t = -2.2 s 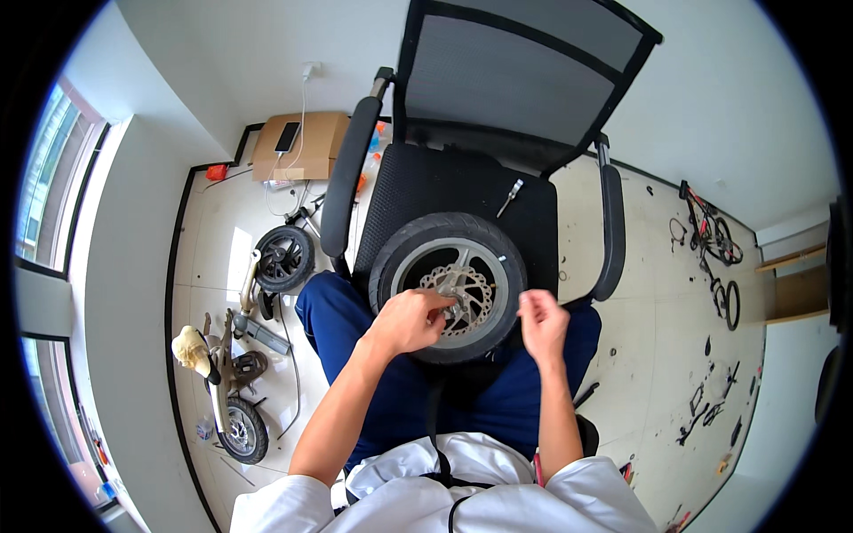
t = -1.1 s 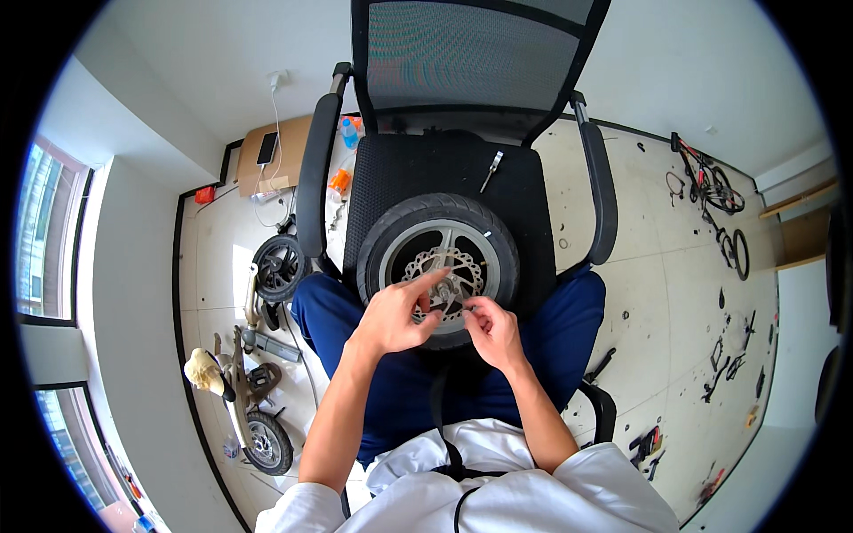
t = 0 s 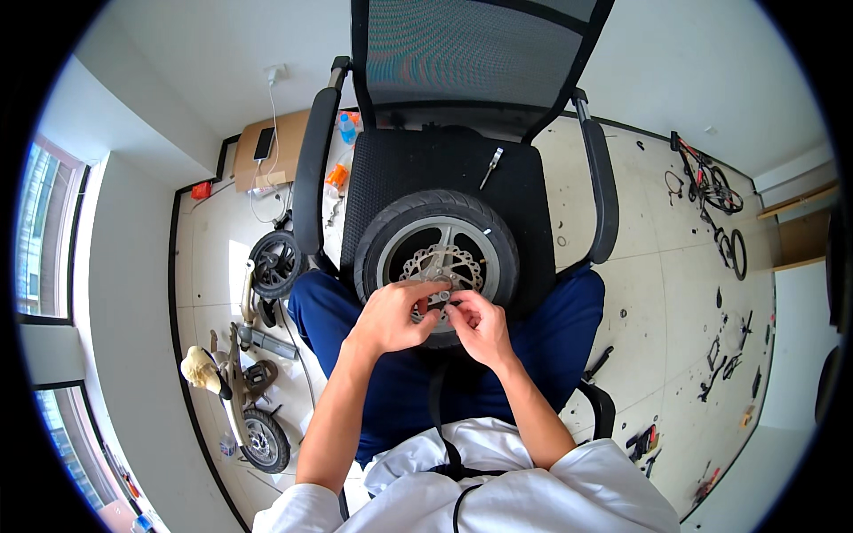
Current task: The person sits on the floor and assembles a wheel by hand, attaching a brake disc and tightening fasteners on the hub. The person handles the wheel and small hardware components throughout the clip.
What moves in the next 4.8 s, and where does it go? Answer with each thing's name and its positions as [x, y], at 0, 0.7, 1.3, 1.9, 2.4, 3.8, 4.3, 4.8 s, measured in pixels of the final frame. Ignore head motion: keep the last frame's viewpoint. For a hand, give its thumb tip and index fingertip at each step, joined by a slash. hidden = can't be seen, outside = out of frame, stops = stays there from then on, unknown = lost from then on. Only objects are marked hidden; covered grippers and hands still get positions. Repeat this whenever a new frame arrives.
left hand: [432, 315]/[445, 283] [430, 311]/[428, 300] [432, 310]/[440, 293] [425, 311]/[433, 293] [424, 311]/[427, 298] [432, 302]/[431, 300] [434, 298]/[431, 297] [435, 290]/[433, 285]

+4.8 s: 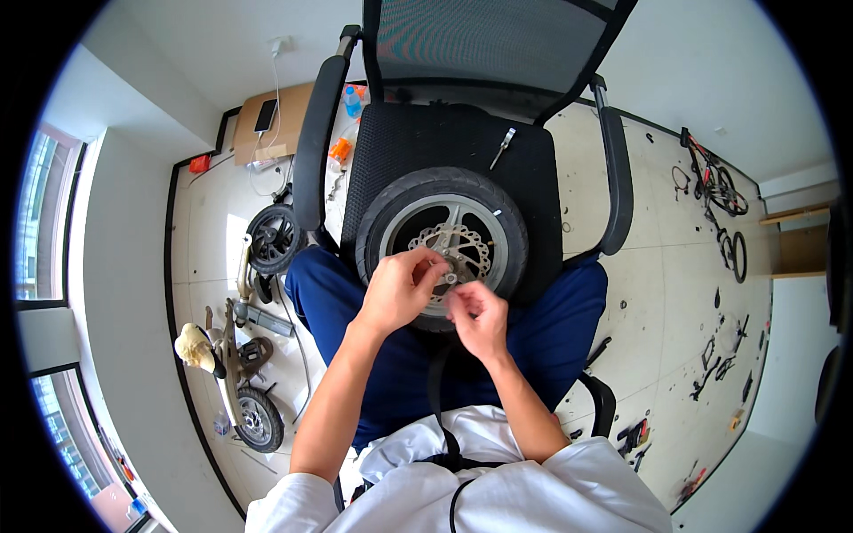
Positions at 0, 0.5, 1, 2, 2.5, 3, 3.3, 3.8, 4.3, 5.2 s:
left hand: [440, 271]/[438, 266] [446, 282]/[432, 274] [443, 281]/[426, 274] [437, 284]/[425, 278] [443, 285]/[427, 278] [448, 281]/[432, 271] [448, 285]/[436, 269] [446, 285]/[438, 271] [445, 285]/[434, 280] [448, 284]/[440, 270]
right hand: [447, 296]/[450, 294] [451, 289]/[451, 270] [463, 282]/[466, 252] [463, 338]/[471, 339] [443, 309]/[444, 262] [461, 325]/[462, 311] [448, 305]/[453, 258] [458, 310]/[460, 285] [453, 319]/[467, 267] [455, 312]/[452, 292]

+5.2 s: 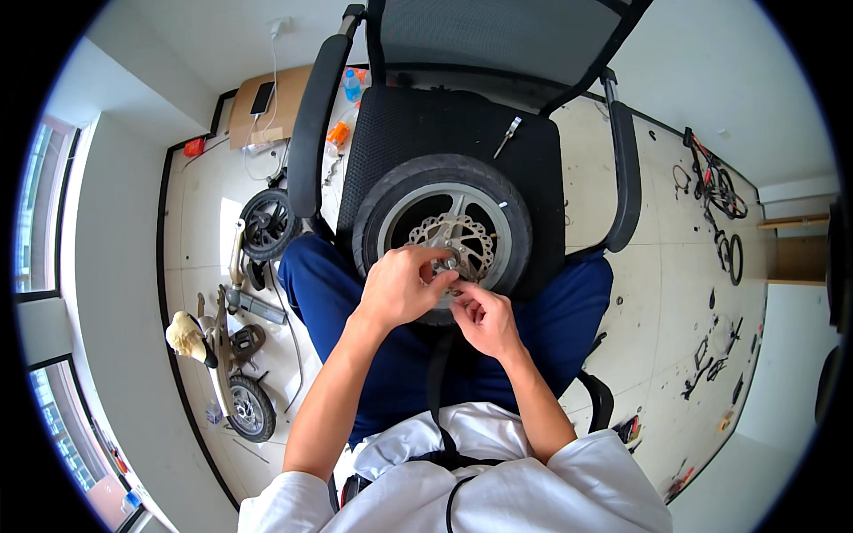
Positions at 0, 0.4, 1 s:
left hand: [451, 276]/[442, 261] [450, 282]/[437, 280] [454, 274]/[431, 279]

